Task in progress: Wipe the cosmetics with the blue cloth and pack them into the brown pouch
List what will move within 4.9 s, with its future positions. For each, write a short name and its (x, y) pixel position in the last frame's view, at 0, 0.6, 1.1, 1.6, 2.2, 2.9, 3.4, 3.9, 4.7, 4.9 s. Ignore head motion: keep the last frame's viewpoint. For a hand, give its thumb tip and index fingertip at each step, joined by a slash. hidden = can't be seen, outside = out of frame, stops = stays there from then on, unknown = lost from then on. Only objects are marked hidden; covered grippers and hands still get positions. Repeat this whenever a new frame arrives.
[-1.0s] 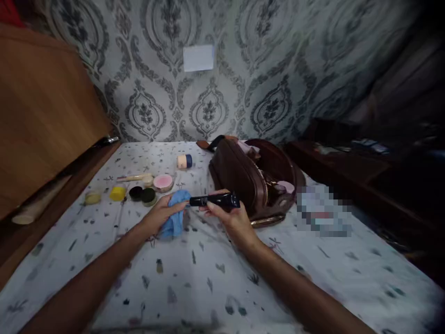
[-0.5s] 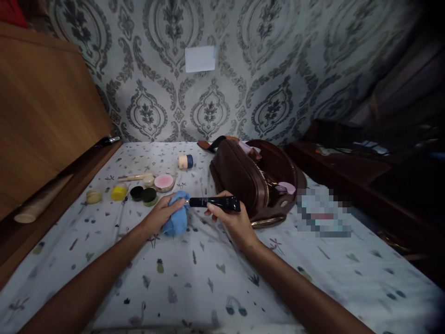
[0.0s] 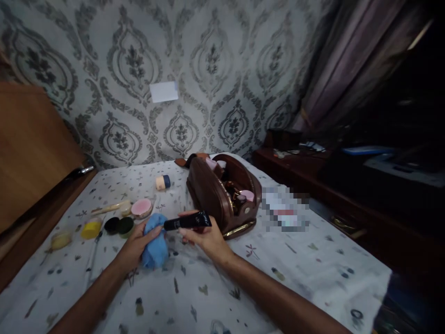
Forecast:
blue cloth: (155, 244) (182, 238) (220, 207) (219, 208) (219, 209) stops
black tube with silver cap: (186, 222) (188, 220) (289, 191) (282, 171) (248, 175) (219, 180) hidden hidden hidden hidden
left hand: (164, 227)/(161, 226) (184, 216)/(174, 211) (230, 209)/(224, 207) (216, 209)/(217, 214) (216, 210)/(218, 212) (217, 208)/(219, 211) (213, 209)/(216, 217) (216, 208)/(221, 210) (213, 210)/(220, 213) (215, 210)/(222, 209)
right hand: (177, 230)/(178, 218) (207, 248)/(208, 241) (310, 195)/(313, 197) (298, 170)/(295, 168) unknown

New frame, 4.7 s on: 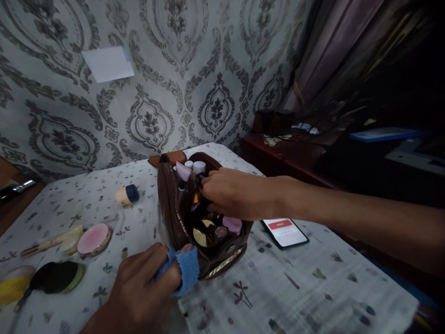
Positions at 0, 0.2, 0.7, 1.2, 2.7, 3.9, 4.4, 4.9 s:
blue cloth: (184, 270) (184, 270) (183, 270) (134, 268) (53, 236) (77, 328) (110, 277) (104, 282)
slim beige tube with metallic cap: (54, 241) (54, 241) (54, 241) (54, 241) hidden (123, 275) (132, 277) (130, 280)
left hand: (171, 268)/(183, 271) (173, 269)/(186, 261) (176, 274)/(192, 246) (119, 273)/(133, 249) (51, 244)/(54, 238) (80, 291)/(98, 274) (106, 286)/(119, 269) (98, 291)/(114, 272)
right hand: (211, 205)/(216, 206) (201, 197)/(209, 199) (198, 186)/(212, 196) outside (109, 290)/(115, 297) (130, 298)/(120, 300) (135, 303)/(126, 300) (133, 305)/(123, 305)

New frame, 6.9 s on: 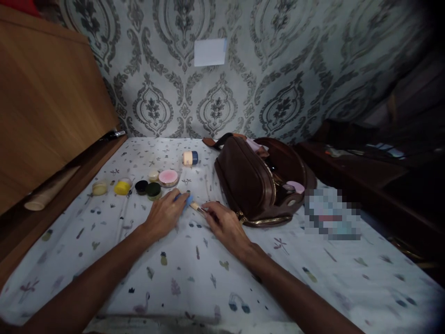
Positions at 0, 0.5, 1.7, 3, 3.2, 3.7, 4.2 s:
blue cloth: (187, 200) (184, 199) (183, 232) (178, 229) (181, 230) (183, 233) (176, 224)
slim beige tube with metallic cap: (195, 206) (194, 206) (211, 198) (217, 206) (220, 207) (199, 211) (194, 219)
left hand: (184, 203)/(188, 196) (184, 200)/(187, 193) (202, 214)/(203, 214) (198, 215)/(192, 208) (199, 213)/(191, 210) (202, 213)/(198, 220) (186, 196)/(183, 202)
right hand: (206, 214)/(200, 211) (204, 209)/(201, 207) (195, 221)/(208, 224) (209, 206)/(209, 209) (201, 215)/(199, 214) (196, 230)/(200, 232) (197, 233)/(200, 231)

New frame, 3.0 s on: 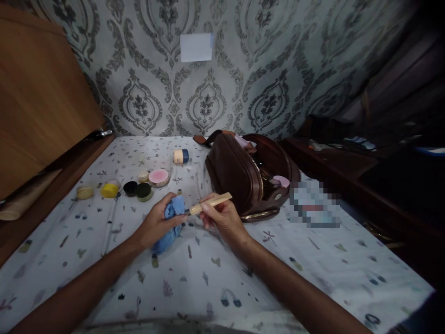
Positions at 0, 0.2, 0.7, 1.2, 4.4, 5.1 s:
blue cloth: (169, 229) (172, 231) (174, 233) (166, 224) hidden (237, 195)
slim beige tube with metallic cap: (207, 204) (210, 204) (190, 210) (185, 218) (301, 177) (254, 164)
left hand: (188, 214)/(182, 207) (189, 212)/(182, 210) (192, 212)/(189, 219) (176, 196)/(173, 202) unknown
right hand: (199, 205)/(199, 208) (191, 214)/(189, 213) (187, 229)/(191, 231) (188, 232)/(191, 230) (314, 182)/(307, 177) (253, 168)/(251, 163)

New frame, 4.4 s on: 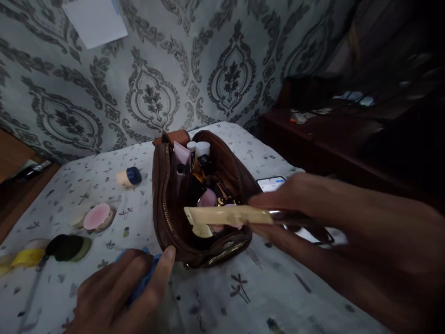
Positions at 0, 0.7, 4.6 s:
slim beige tube with metallic cap: (243, 216) (184, 195) hidden
right hand: (263, 227)/(252, 217) (182, 203)/(179, 194) (101, 305)/(91, 303)

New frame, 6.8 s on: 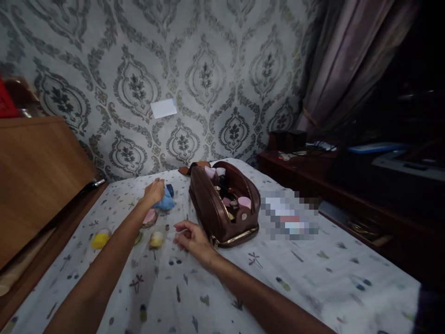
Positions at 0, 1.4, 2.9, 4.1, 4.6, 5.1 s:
blue cloth: (164, 200) (178, 242) (176, 245) (54, 304) (153, 260) (175, 252)
cream jar with navy lid: (168, 190) hidden hidden (178, 233) (175, 236) hidden
left hand: (168, 189)/(165, 184) (186, 225)/(181, 228) (179, 229)/(179, 228) (41, 300)/(52, 303) (153, 236)/(162, 225) (177, 237)/(180, 228)
right hand: (174, 237)/(174, 229) (165, 264)/(182, 209) (168, 251)/(165, 227) (168, 250)/(173, 223) (168, 254)/(172, 226) (172, 257)/(170, 232)

